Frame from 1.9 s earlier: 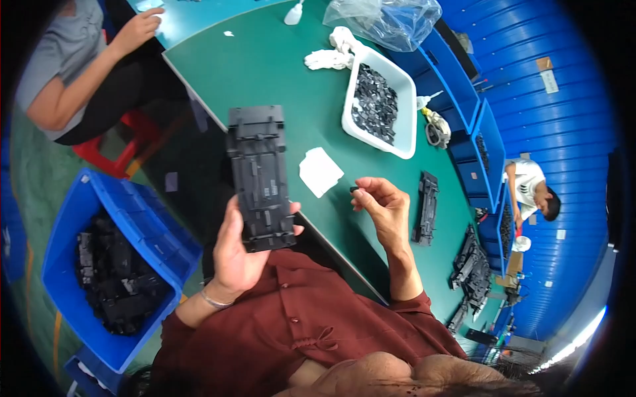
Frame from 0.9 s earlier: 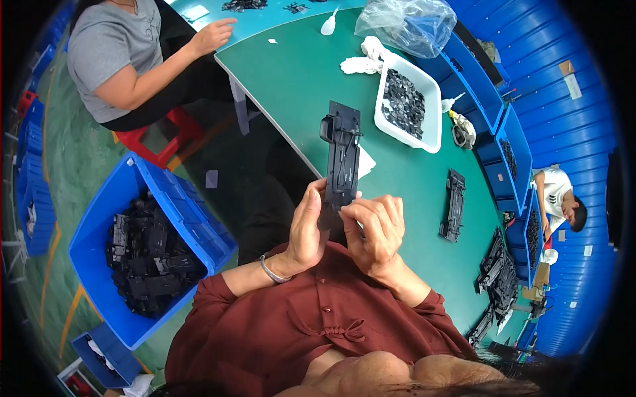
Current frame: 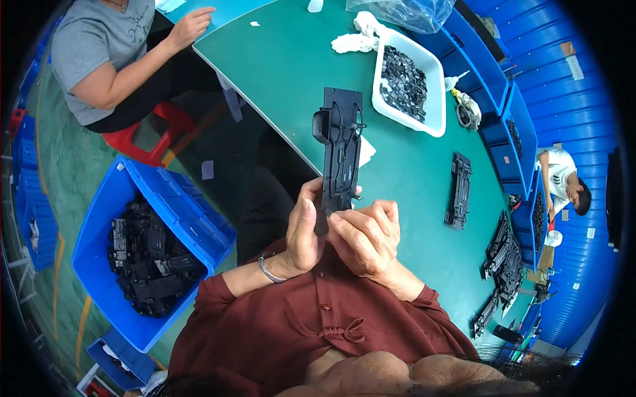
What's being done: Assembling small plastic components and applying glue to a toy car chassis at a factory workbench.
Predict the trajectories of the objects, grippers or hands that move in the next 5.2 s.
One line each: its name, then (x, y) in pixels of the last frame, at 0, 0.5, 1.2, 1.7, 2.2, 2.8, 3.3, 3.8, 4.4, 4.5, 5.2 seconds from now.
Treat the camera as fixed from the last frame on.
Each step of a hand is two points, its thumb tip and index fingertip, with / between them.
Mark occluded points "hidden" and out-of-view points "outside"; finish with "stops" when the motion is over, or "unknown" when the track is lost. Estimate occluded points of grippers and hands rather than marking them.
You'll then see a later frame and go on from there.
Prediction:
left hand: (303, 200)/(338, 178) (305, 206)/(334, 180) (304, 210)/(335, 183) (308, 205)/(339, 181) (310, 204)/(336, 179) (308, 198)/(336, 182) (312, 200)/(338, 188) (312, 199)/(336, 188) (308, 200)/(324, 182) (307, 201)/(323, 182) (298, 202)/(327, 188)

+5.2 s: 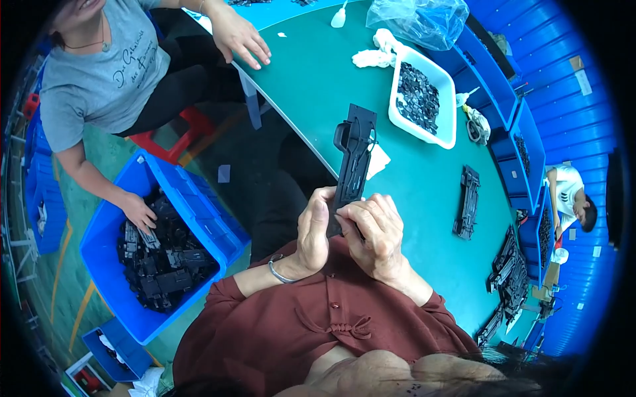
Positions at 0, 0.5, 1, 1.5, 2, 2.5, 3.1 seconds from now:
black toy car chassis: (354, 165) (360, 164) (360, 165) (357, 163) (334, 166) (336, 167) (344, 165)
left hand: (317, 201)/(344, 191) (321, 202)/(348, 198) (322, 204)/(348, 200) (321, 201)/(346, 197) (300, 188)/(332, 176) (300, 191)/(333, 178) (311, 196)/(342, 190)
right hand: (343, 219)/(346, 212) (345, 220)/(346, 212) (344, 220)/(346, 213) (345, 217)/(346, 211) (350, 209)/(351, 199) (336, 208)/(337, 199) (337, 212)/(336, 205)

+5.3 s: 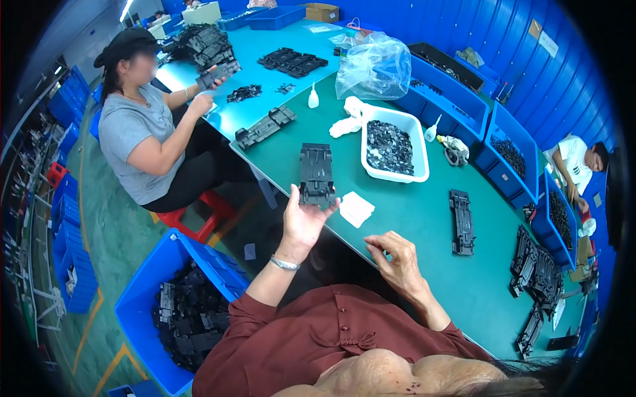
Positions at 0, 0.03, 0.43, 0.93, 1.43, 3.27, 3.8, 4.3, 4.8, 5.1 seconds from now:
black toy car chassis: (317, 176) (317, 174) (307, 148) (314, 148) (287, 166) (314, 148) stops
black toy car chassis: (528, 332) (528, 332) (528, 332) (528, 332) (528, 332) (528, 332) (528, 332) (528, 332) (515, 325) (514, 309)
black toy car chassis: hidden hidden hidden hidden hidden (530, 338) (530, 338) (528, 341) (518, 337) (527, 315)
left hand: (291, 184)/(315, 177) (291, 181)/(314, 175) (280, 153)/(304, 151) (307, 163)/(311, 159) (332, 209)/(308, 195) (336, 173)/(343, 148) (492, 247)/(489, 237) (516, 305)/(509, 299) (512, 323)/(510, 325) (515, 299)/(512, 300)
right hand: (372, 247)/(370, 241) (371, 247)/(369, 241) (377, 251)/(375, 244) (363, 243)/(360, 236) (333, 209)/(324, 202) (552, 316)/(551, 320) (556, 297)/(550, 309) (528, 338)/(525, 344) (516, 344)/(521, 338) (527, 324)/(532, 311)

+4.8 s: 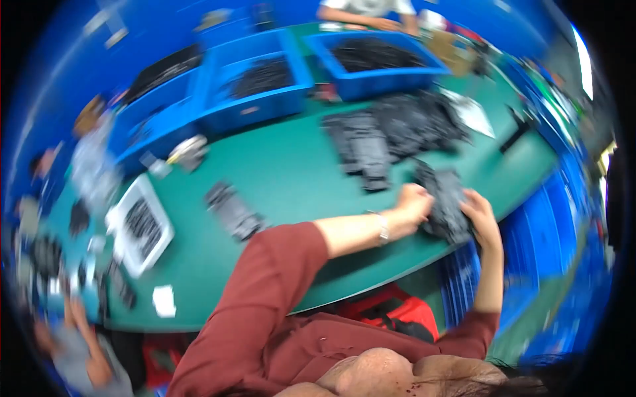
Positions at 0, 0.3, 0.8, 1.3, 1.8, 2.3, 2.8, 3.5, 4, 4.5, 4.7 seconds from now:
black toy car chassis: (433, 200) (388, 221) (99, 296) (89, 290) (99, 272) (100, 271) (92, 279) stops
black toy car chassis: (452, 203) (414, 211) (128, 256) (108, 263) (111, 267) (108, 278) stops
black toy car chassis: (104, 293) (104, 293) (104, 293) (104, 293) (104, 293) (104, 293) (104, 288) (104, 282) (94, 286) (86, 268) (102, 238)
left hand: (429, 199)/(428, 203) (381, 207)/(380, 209) (103, 288)/(104, 280) (91, 286)/(94, 289) (97, 268)/(100, 265) (96, 268)/(98, 267) (108, 281)/(105, 277) (117, 291)/(102, 287) (102, 301)/(93, 292) (81, 270)/(94, 259) (101, 241)/(112, 236)
right hand: (461, 205)/(461, 192) (433, 209)/(427, 185) (131, 249)/(129, 235) (109, 258)/(108, 248) (114, 269)/(114, 252) (112, 279)/(111, 263) (132, 279)/(135, 264) (157, 284)/(156, 277) (151, 294)/(153, 290) (169, 295)/(169, 292) (178, 291)/(178, 287)

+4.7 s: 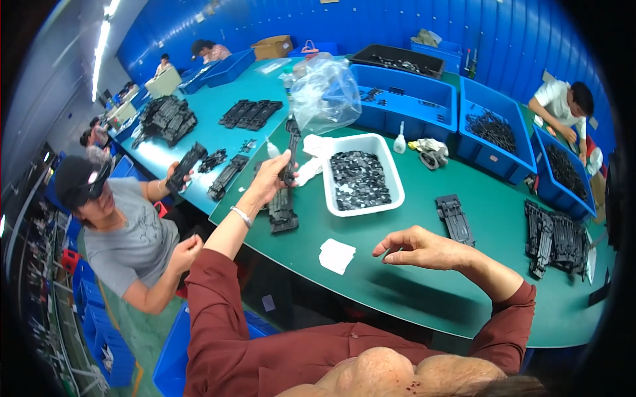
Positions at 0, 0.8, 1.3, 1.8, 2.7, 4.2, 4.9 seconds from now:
black toy car chassis: (290, 151) (313, 147) stops
black toy car chassis: hidden (533, 226) (533, 226) (541, 234) (427, 156) (226, 196) (231, 198)
black toy car chassis: hidden (553, 244) (535, 242) (539, 248) (440, 175) (385, 179) (379, 210)
left hand: (285, 152)/(294, 157) (391, 163)/(395, 140) (525, 221)/(512, 214) (530, 226)/(530, 225) (430, 195)/(434, 168) (221, 202)/(217, 195) (301, 247)/(301, 225)
right hand: (388, 260)/(376, 255) (553, 260)/(551, 250) (535, 261)/(538, 262) (538, 259)/(541, 251) (468, 212)/(464, 179) (412, 200)/(403, 191) (410, 237)/(402, 225)

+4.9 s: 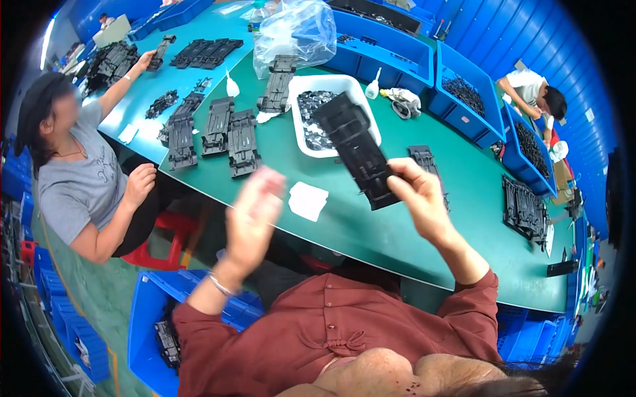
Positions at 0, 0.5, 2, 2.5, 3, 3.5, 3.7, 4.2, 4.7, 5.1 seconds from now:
black toy car chassis: (358, 151) (274, 209) (408, 171) (386, 206) (284, 229) (289, 234) (275, 243) (257, 241) (256, 237) (248, 239)
small black plastic piece: hidden hidden hidden hidden (365, 189) (362, 193) (368, 195) (354, 206) (322, 191) (326, 193)
left hand: (268, 191)/(266, 167) (270, 213)/(295, 190) (406, 201)/(385, 173) (372, 236)/(378, 218) (299, 257)/(305, 250) (308, 264)/(311, 250) (294, 269)/(298, 256) (273, 264)/(271, 238) (265, 260)/(264, 233) (265, 263)/(262, 233)
right hand: (392, 181)/(382, 168) (354, 186)/(347, 175) (412, 189)/(395, 178) (387, 207)/(380, 201) (380, 191)/(379, 186) (368, 195)/(369, 189) (373, 196)/(372, 191) (363, 206)/(361, 204) (331, 191)/(329, 188) (332, 192)/(334, 189)

